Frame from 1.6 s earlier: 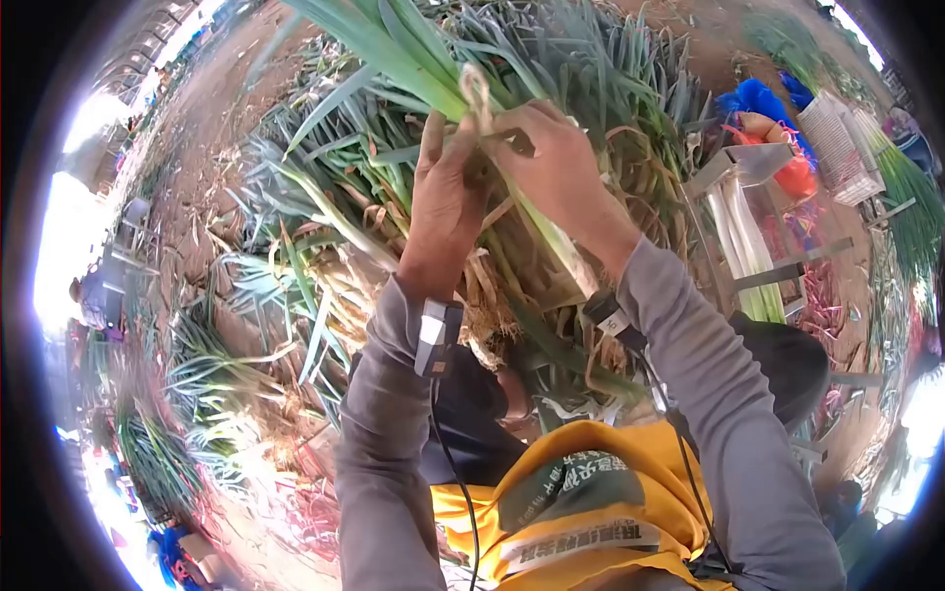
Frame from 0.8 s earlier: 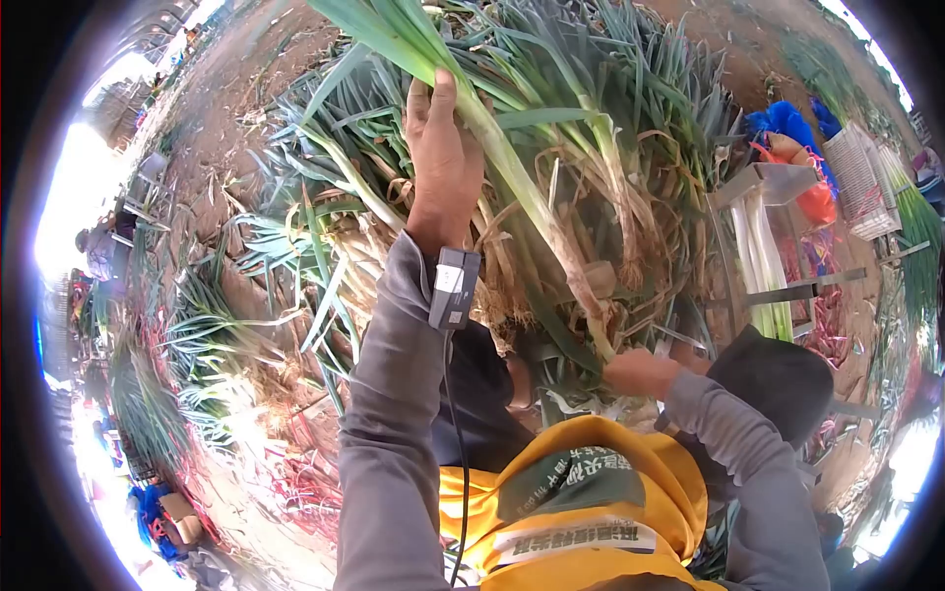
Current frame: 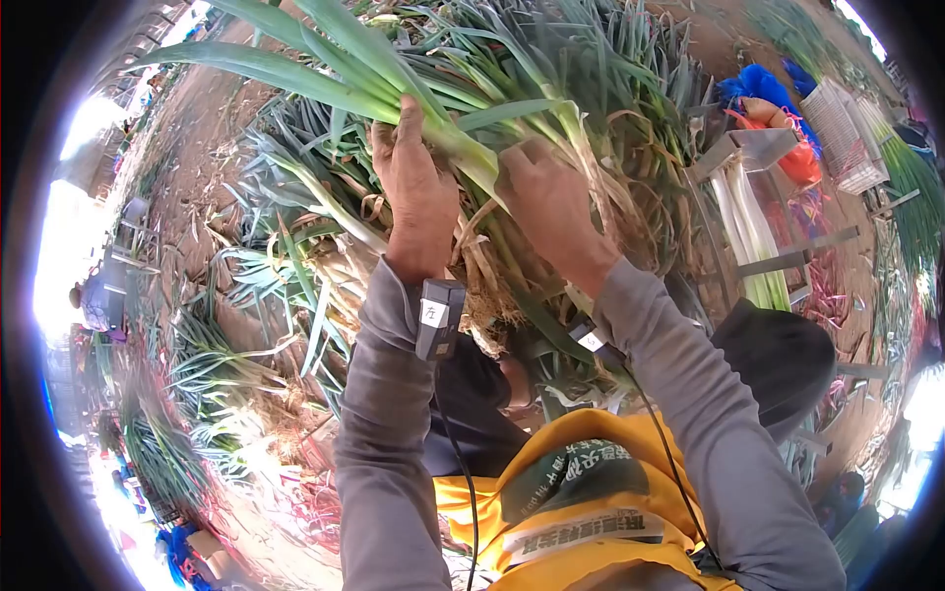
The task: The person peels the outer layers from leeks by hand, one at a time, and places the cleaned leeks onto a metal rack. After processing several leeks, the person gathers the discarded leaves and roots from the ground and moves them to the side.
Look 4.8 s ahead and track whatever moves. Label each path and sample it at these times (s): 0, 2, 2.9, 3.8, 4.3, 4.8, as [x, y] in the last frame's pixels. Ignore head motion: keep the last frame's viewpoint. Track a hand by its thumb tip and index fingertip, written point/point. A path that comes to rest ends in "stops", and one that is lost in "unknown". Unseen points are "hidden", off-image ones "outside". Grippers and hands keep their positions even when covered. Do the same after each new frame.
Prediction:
leek with thick white stalk: [461, 151] [419, 205] [428, 120] [401, 115] [484, 150] [490, 123]
left hand: [404, 102]/[404, 95] [378, 170]/[363, 168] [386, 72]/[384, 62] [400, 109]/[414, 96] [418, 88]/[440, 74] [442, 74]/[455, 68]
right hand: [504, 183]/[513, 173] [603, 335]/[610, 351] [523, 286]/[520, 266] [518, 194]/[520, 186] [516, 170]/[526, 158] [537, 157]/[541, 151]

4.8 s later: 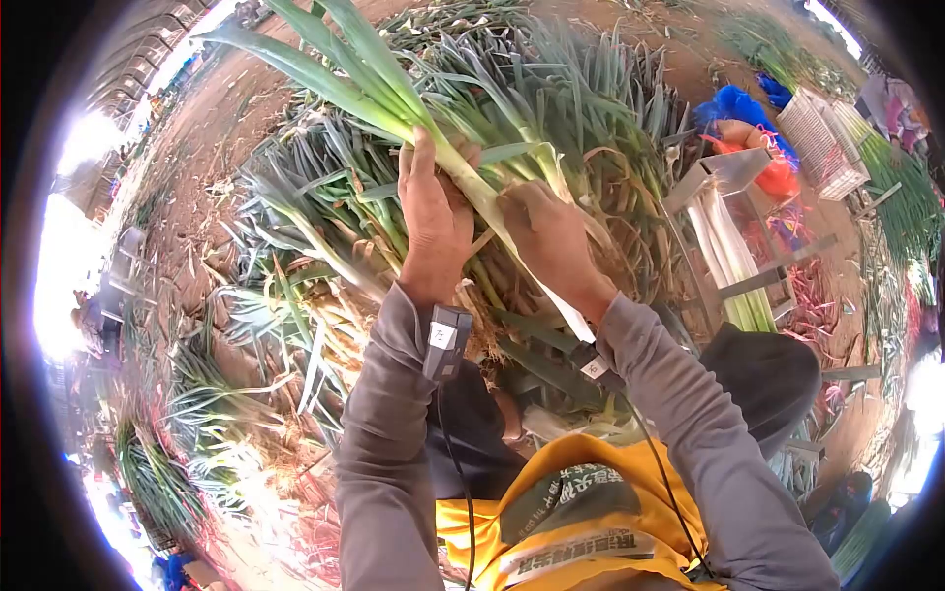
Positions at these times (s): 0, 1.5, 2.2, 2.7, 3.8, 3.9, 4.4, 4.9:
leek with thick white stalk: [465, 177] [436, 221] [420, 188] [428, 197] [415, 198] stops
left hand: [421, 134]/[432, 126] [361, 138]/[425, 121] [337, 135]/[367, 118] [366, 129]/[387, 107] [349, 139]/[360, 131] [351, 138]/[363, 128] [350, 132]/[367, 126] [356, 135]/[370, 132]
right hand: [508, 206]/[511, 201] [450, 229]/[447, 217] [480, 260]/[486, 223] [493, 278]/[499, 274] [495, 276]/[497, 267] [496, 272]/[501, 261] stops

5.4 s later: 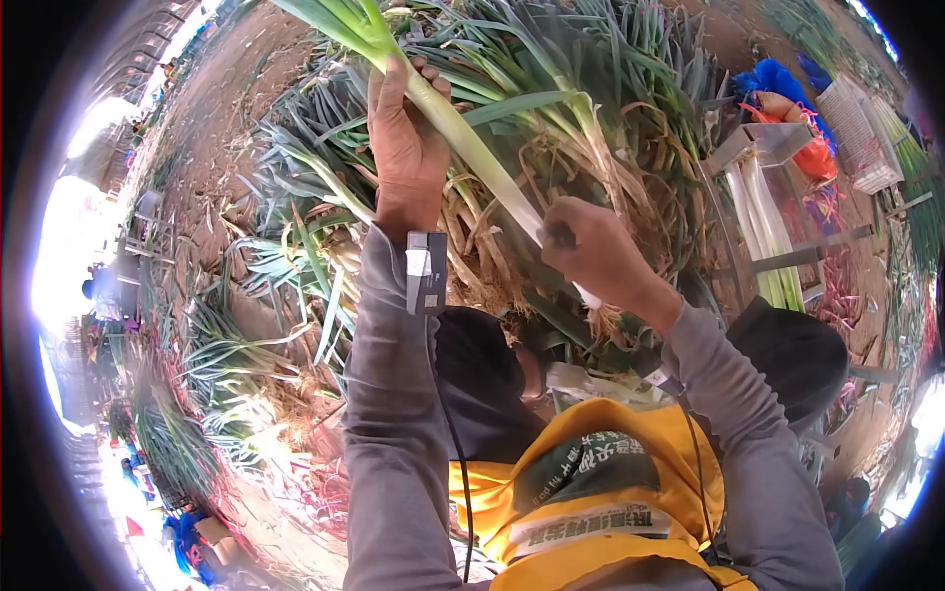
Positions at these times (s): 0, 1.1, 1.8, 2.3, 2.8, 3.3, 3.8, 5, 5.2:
leek with thick white stalk: [452, 127] [475, 132] [428, 147] [418, 152] [412, 151] [417, 149] [528, 122] [830, 280] [805, 277]
left hand: [391, 63]/[399, 55] [429, 59]/[427, 46] [349, 78]/[351, 70] [318, 94]/[331, 87] [322, 92]/[344, 85] [330, 88]/[347, 83] [448, 78]/[460, 73] [787, 209]/[785, 201] [797, 217]/[800, 210]
right hand: [549, 243]/[550, 232] [500, 185]/[524, 197] [574, 293]/[580, 292] [577, 238]/[571, 214] [566, 265]/[555, 247] [567, 264]/[563, 253] [623, 210]/[628, 169] [841, 305]/[846, 303] [815, 290]/[820, 287]

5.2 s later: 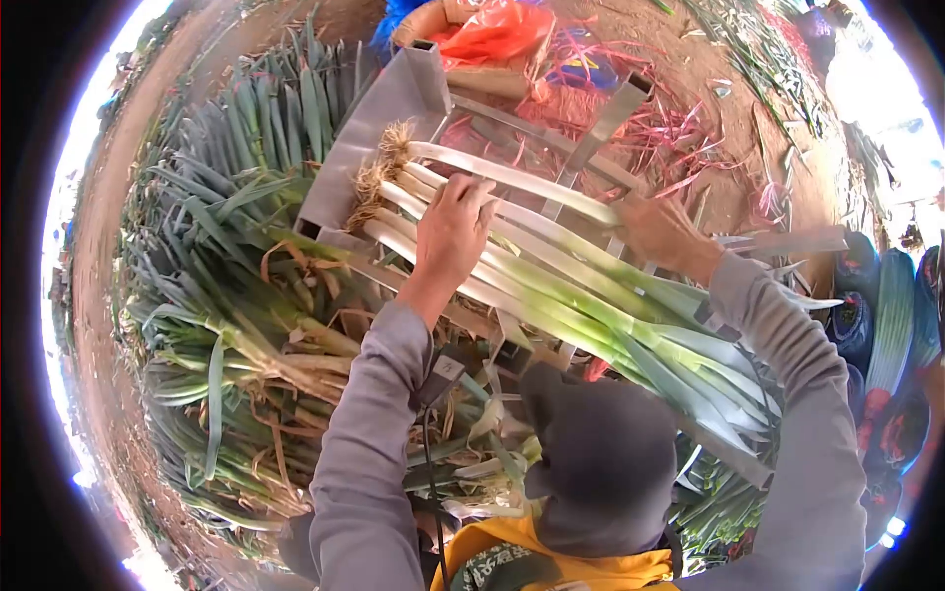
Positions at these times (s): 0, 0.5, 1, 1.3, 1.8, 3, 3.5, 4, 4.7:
leek with thick white stalk: [598, 210] [575, 246] [560, 228] [489, 291] hidden hidden hidden hidden hidden
leek with slim curved stalk: hidden hidden hidden hidden hidden outside [225, 552] [230, 580] [217, 567]
left hand: [491, 205]/[489, 187] [488, 194]/[482, 182] [458, 301]/[453, 280] [407, 557]/[408, 532] [389, 590]/[382, 573] [223, 554]/[223, 540] [184, 558]/[179, 547] [189, 579]/[176, 561] [202, 577]/[190, 559]
right hand: [617, 237]/[624, 220] [594, 254]/[589, 241] [598, 248]/[588, 232] [519, 181]/[502, 148] [321, 467]/[321, 453] outside [321, 550]/[324, 536] [279, 576]/[277, 567] [225, 566]/[201, 557]

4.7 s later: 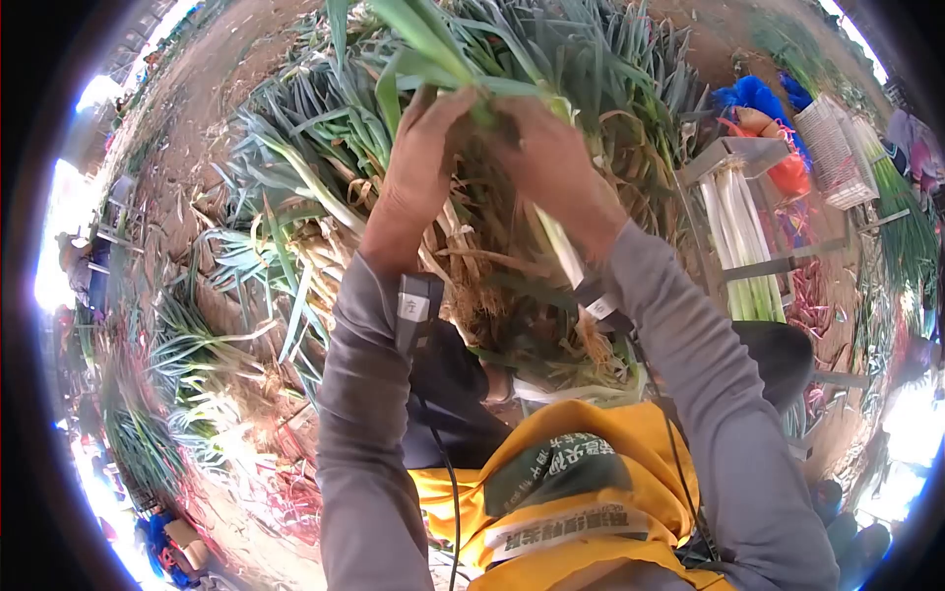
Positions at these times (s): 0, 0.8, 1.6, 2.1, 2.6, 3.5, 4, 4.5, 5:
leek with slim curved stalk: [495, 126] [415, 166] [458, 151] [466, 147] [466, 165] [462, 167] [459, 141] [431, 141] [410, 123]
left hand: [466, 96]/[476, 80] [360, 90]/[358, 76] [391, 77]/[416, 67] [416, 79]/[438, 65] [438, 82]/[441, 68] [369, 71]/[348, 40] [376, 92]/[360, 60] [342, 78]/[360, 74] [327, 73]/[342, 64]
right hand: [485, 140]/[493, 101] [575, 283]/[575, 272] [466, 176]/[473, 164] [478, 162]/[483, 157] [479, 204]/[480, 182] [585, 349]/[583, 334] [589, 293]/[594, 267] [589, 282]/[574, 285] [604, 316]/[602, 309]

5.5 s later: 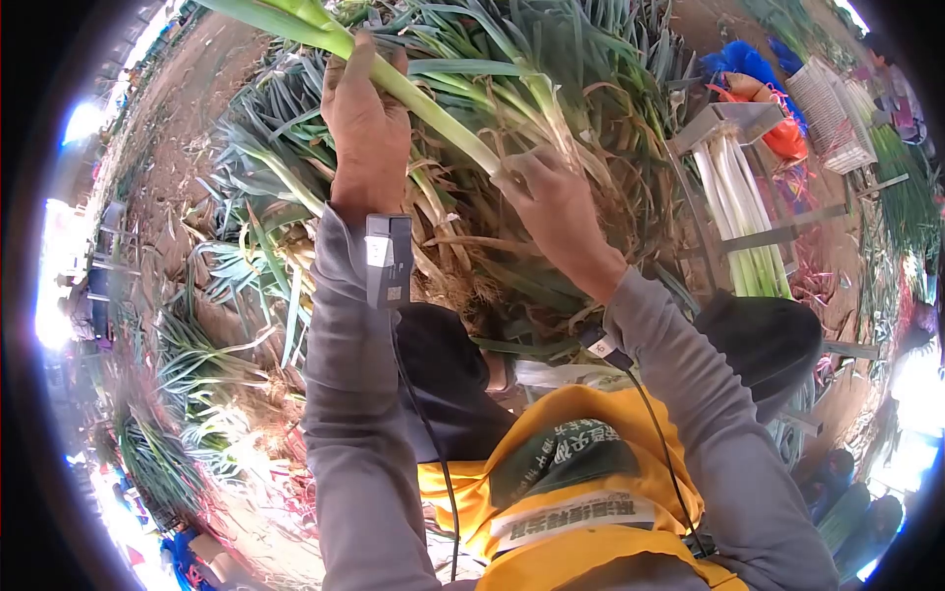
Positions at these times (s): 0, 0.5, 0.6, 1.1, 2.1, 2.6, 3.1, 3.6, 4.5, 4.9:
leek with slim curved stalk: [436, 115] [426, 115] [439, 120] [423, 128] [418, 137] [424, 133] [432, 124] [429, 126] [570, 96] [902, 157]
left hand: [362, 38]/[356, 42] [368, 37]/[365, 35] [382, 35]/[376, 33] [353, 42]/[363, 38] [331, 56]/[339, 52] [342, 52]/[352, 53] [354, 43]/[338, 46] [337, 46]/[320, 53] [504, 65]/[504, 69] [631, 104]/[625, 121]
right hand: [502, 182]/[508, 165] [477, 187]/[478, 169] [476, 139]/[476, 120] [495, 153]/[493, 149] [466, 202]/[476, 182] [471, 213]/[480, 203] [481, 176]/[488, 156] [497, 252]/[496, 242] [586, 101]/[559, 93] unknown

